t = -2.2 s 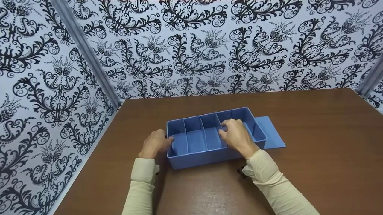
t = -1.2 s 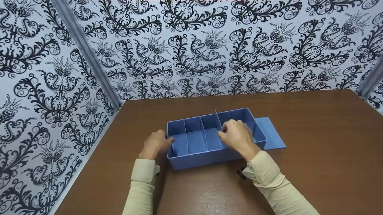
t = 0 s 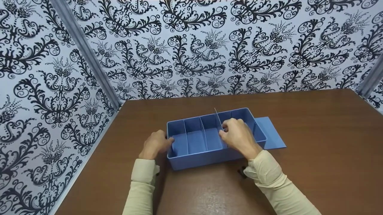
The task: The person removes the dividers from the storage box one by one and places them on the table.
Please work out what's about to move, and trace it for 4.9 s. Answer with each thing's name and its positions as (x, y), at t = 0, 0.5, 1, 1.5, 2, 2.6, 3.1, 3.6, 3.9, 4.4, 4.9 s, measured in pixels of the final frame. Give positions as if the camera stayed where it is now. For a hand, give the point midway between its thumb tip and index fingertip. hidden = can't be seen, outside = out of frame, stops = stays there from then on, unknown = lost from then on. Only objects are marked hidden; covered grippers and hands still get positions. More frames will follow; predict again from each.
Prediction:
blue plastic divider: (220, 127) (220, 126) (220, 124) (222, 123) (223, 122) (237, 114) (246, 111) (253, 110) (257, 110) (261, 109) (264, 111)
right hand: (221, 133) (224, 133) (223, 129) (226, 125) (227, 120) (242, 111) (253, 108) (261, 106) (265, 106) (269, 106) (273, 108)

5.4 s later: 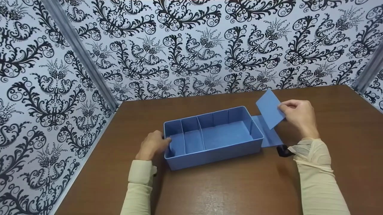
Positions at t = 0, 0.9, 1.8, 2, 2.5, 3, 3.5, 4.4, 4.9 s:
blue plastic divider: (271, 109) (278, 113) (283, 119) (283, 119) (282, 120) (283, 121) stops
right hand: (281, 107) (288, 111) (293, 118) (293, 117) (294, 119) (295, 121) (296, 123) (297, 126) (299, 127)

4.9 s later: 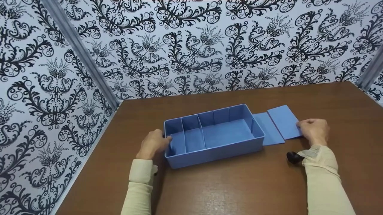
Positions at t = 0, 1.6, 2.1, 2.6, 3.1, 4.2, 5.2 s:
right hand: (301, 125) (300, 118) (293, 107) (283, 100) (267, 101) (233, 113) (203, 129)

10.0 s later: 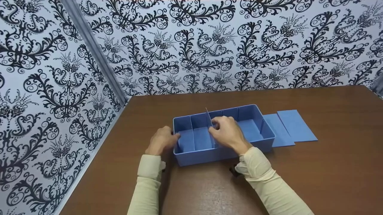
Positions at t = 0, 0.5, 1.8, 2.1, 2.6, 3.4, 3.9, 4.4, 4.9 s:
blue plastic divider: (211, 127) (211, 126) (211, 126) (211, 125) (211, 123) (210, 123) (211, 121) (212, 120) (214, 118)
right hand: (211, 127) (211, 126) (210, 127) (210, 126) (210, 122) (209, 121) (210, 119) (212, 117) (215, 114)

